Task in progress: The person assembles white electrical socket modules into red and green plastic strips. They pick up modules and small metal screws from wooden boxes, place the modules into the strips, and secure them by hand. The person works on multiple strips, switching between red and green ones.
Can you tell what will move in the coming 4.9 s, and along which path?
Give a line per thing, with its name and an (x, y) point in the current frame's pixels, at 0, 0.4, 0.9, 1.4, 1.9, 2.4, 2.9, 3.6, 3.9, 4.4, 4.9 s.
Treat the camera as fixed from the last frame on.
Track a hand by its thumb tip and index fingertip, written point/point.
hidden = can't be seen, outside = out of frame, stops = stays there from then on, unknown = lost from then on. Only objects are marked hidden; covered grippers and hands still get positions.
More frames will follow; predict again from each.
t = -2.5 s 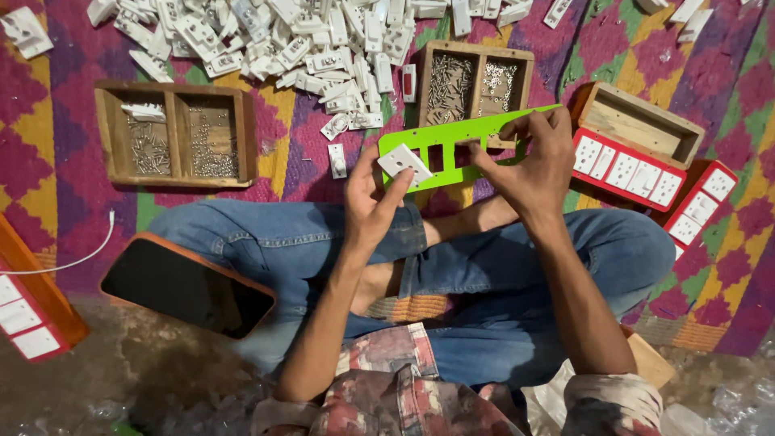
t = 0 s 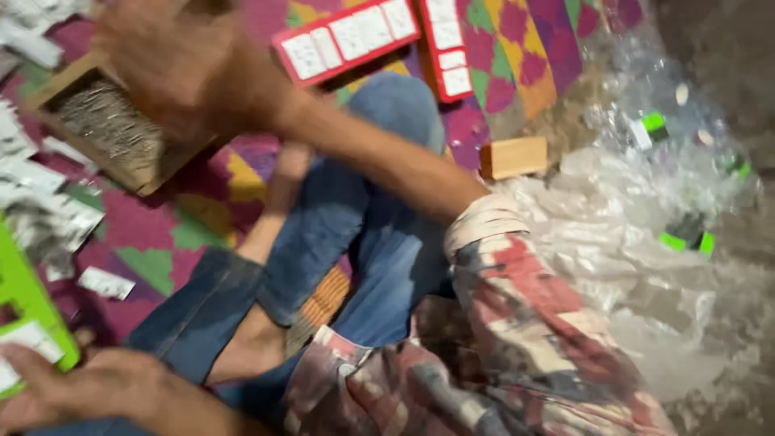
green plastic faceplate strip: (18, 297) (45, 344) (54, 336) outside outside (54, 217) (59, 222) outside outside outside outside
white socket module: (27, 351) (38, 355) (47, 348) (26, 327) (18, 315) (57, 302) (60, 299) (14, 315) (10, 316) (15, 310) outside
orange-sided wooden switchboard box: (200, 36) (264, 148) (240, 168) (188, 192) (104, 263) (104, 263) (104, 263) (104, 263) (104, 263) (104, 263) (110, 251)
left hand: (13, 352)/outside (25, 358)/(36, 348) (38, 350)/(55, 348) (25, 317)/outside (29, 306)/outside (71, 296)/(11, 286) (74, 294)/(14, 283) (28, 306)/outside (20, 307)/outside (21, 303)/outside outside
right hand: (198, 44)/(161, 11) (186, 268)/(158, 253) (153, 280)/(111, 273) (183, 231)/(143, 221) (126, 132)/(104, 116) (105, 133)/(111, 124) (104, 135)/(99, 123) outside (97, 112)/(99, 104) (92, 140)/(88, 126) (199, 230)/(104, 206)

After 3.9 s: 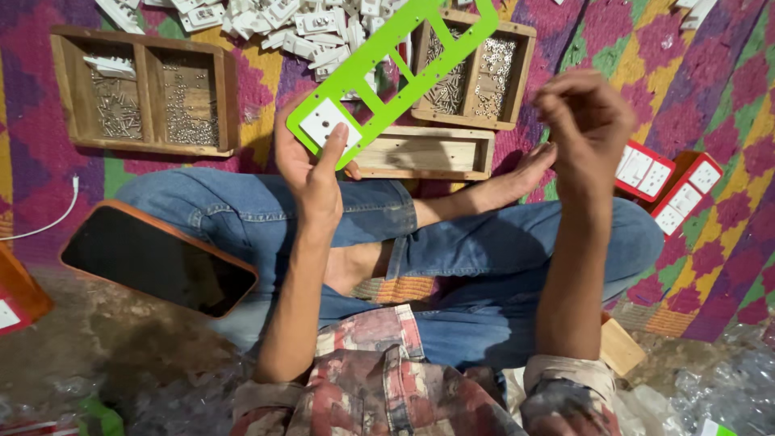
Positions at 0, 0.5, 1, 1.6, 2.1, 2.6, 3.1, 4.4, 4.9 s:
green plastic faceplate strip: (390, 70) (377, 67) (345, 63) (294, 60) (295, 61) (340, 58) (360, 58) (425, 138) (418, 142)
white socket module: (329, 126) (324, 123) (305, 122) (267, 122) (267, 122) (288, 125) (297, 125) (368, 135) (368, 142)
orange-sided wooden switchboard box: (421, 153) (421, 153) (412, 149) (420, 152) (472, 132) (428, 149) (408, 155) (424, 139) (418, 137)
left hand: (344, 128)/(311, 96) (336, 124)/(304, 97) (314, 120)/(281, 95) (267, 116)/(242, 95) (269, 114)/(244, 91) (299, 123)/(259, 95) (308, 128)/(274, 98) (367, 169)/(349, 106) (357, 160)/(347, 110)
right hand: (543, 91)/(550, 89) (462, 83)/(468, 74) (421, 179)/(406, 115) (409, 167)/(425, 130) (479, 123)/(508, 116) (449, 155)/(438, 155) (445, 172)/(422, 158) (453, 170)/(469, 114) (453, 174)/(483, 119)

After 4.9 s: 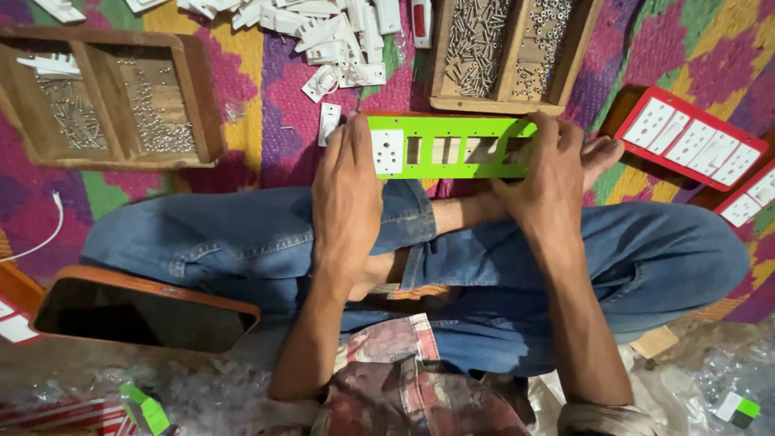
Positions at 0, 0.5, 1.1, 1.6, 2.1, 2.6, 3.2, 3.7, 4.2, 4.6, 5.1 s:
green plastic faceplate strip: (451, 147) (451, 146) (461, 148) (471, 127) (491, 167) (450, 158) (488, 182) (510, 196) (490, 186) (467, 172) (459, 173)
white socket module: (386, 151) (387, 150) (397, 151) (444, 84) (569, 103) (559, 135) (488, 218) (420, 219) (405, 189) (400, 177) (393, 180)
left hand: (374, 172)/(359, 115) (381, 173)/(360, 109) (388, 175)/(371, 115) (426, 204)/(394, 122) (431, 212)/(446, 172) (314, 170)/(412, 127) (385, 208)/(425, 142) (441, 219)/(439, 156) (425, 187)/(429, 154) (414, 173)/(417, 146) (408, 176)/(402, 148)
right hand: (491, 179)/(537, 114) (491, 172)/(536, 113) (461, 184)/(464, 109) (444, 182)/(524, 111) (563, 135)/(583, 94) (529, 152)/(596, 95) (485, 224)/(505, 187) (439, 232)/(415, 213) (484, 234)/(484, 144) (513, 75)/(518, 40) (501, 36)/(501, 30)

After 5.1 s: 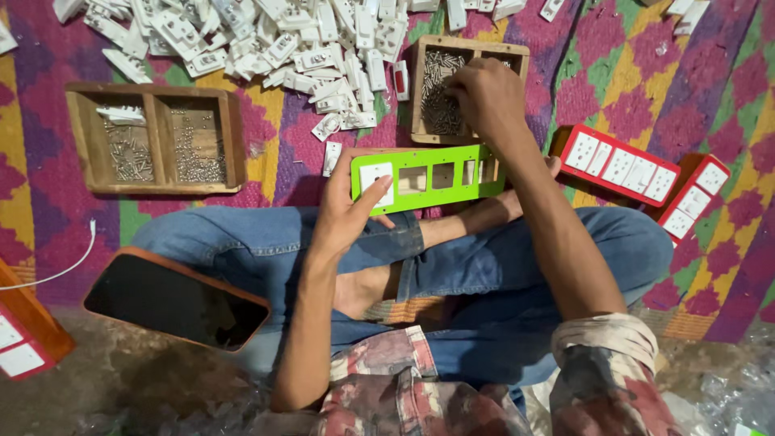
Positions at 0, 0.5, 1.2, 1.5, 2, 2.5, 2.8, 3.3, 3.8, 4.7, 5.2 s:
green plastic faceplate strip: (427, 177) (434, 176) (438, 167) (451, 175) (455, 175) (441, 154) (467, 161) (470, 166) (469, 205) (228, 76) (290, 85)
white socket module: (377, 184) (380, 181) (388, 182) (407, 185) (404, 185) (373, 170) (387, 154) (387, 160) (379, 206) (310, 159) (336, 164)
left hand: (388, 180)/(383, 160) (392, 178)/(383, 158) (402, 192)/(390, 151) (415, 198)/(406, 157) (412, 202)/(405, 160) (395, 181)/(375, 143) (400, 174)/(373, 128) (416, 198)/(378, 135) (427, 243)/(377, 192) (247, 162)/(286, 118) (274, 149)/(347, 132)
right hand: (453, 86)/(452, 82) (407, 156)/(410, 144) (399, 185)/(408, 168) (410, 187)/(433, 155) (409, 185)/(431, 159) (431, 209)/(422, 121) (455, 195)/(454, 119) (452, 201)/(448, 125) (457, 239)/(446, 185) (481, 86)/(483, 72) (476, 83)/(479, 80)

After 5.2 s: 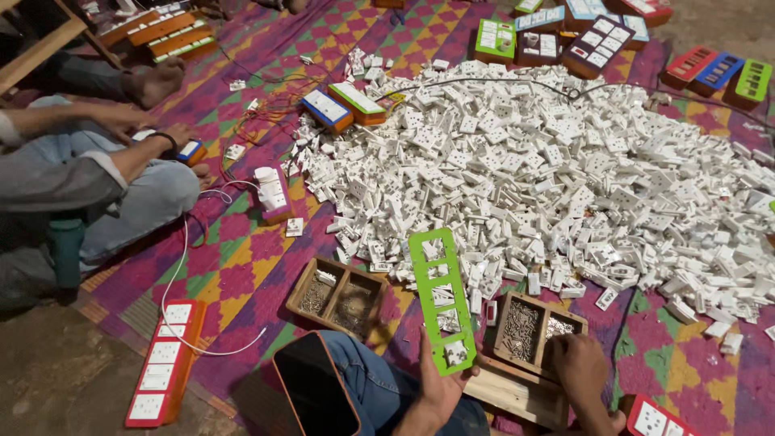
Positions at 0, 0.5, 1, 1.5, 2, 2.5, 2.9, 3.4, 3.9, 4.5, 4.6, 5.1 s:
green plastic faceplate strip: (442, 299) (446, 301) (472, 312) (466, 310) (469, 311) (468, 312) (470, 316) (465, 313) (465, 316) (456, 314) (456, 315) (460, 310)
white socket module: (455, 352) (458, 351) (473, 363) (471, 359) (473, 361) (473, 363) (472, 368) stops
left hand: (421, 330)/(467, 335) (422, 328)/(471, 338) (443, 338)/(474, 332) (443, 337)/(470, 329) (445, 345)/(467, 338) (446, 340)/(475, 333) (443, 340)/(478, 337) (441, 340)/(471, 334) (441, 339)/(476, 336) stops
right hand: (557, 340)/(559, 340) (557, 337)/(572, 343) (491, 366)/(494, 354) (487, 366)/(488, 356) (487, 370)/(486, 356) (487, 368)/(488, 356) (491, 368)/(491, 360) (486, 371)/(485, 359) (485, 371)/(491, 365) (472, 387)/(482, 359) (474, 389)/(483, 362) (481, 367)/(487, 359)

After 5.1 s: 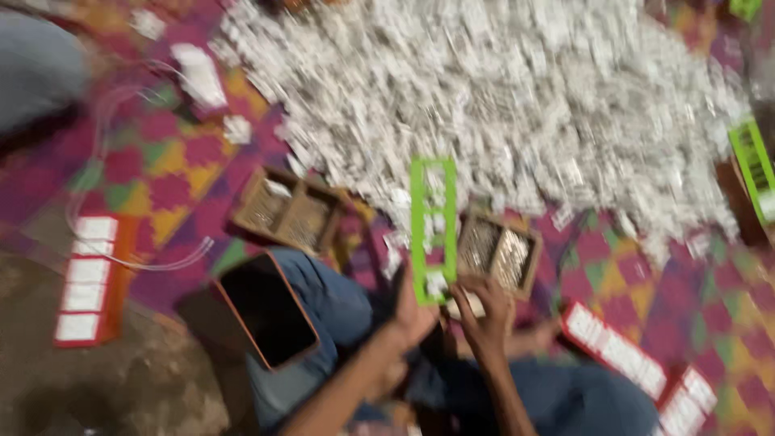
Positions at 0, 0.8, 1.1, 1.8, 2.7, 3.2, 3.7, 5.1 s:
green plastic faceplate strip: (434, 230) (431, 232) (430, 231) (424, 231) (425, 231) (426, 232) (426, 232) (479, 245)
white socket module: (436, 285) (440, 296) (440, 296) (437, 293) (440, 295) (441, 297) (442, 297) (462, 305)
left hand: (407, 256)/(442, 254) (405, 269)/(445, 270) (405, 268)/(444, 273) (400, 267)/(445, 267) (401, 269)/(453, 275) (402, 270)/(451, 276) (402, 270)/(453, 275) (457, 296)/(448, 274)
right hand: (452, 286)/(458, 280) (458, 296)/(463, 288) (453, 301)/(463, 293) (451, 312)/(455, 299) (452, 309)/(459, 297) (454, 307)/(463, 301) (455, 307)/(461, 298) (478, 298)/(475, 277)

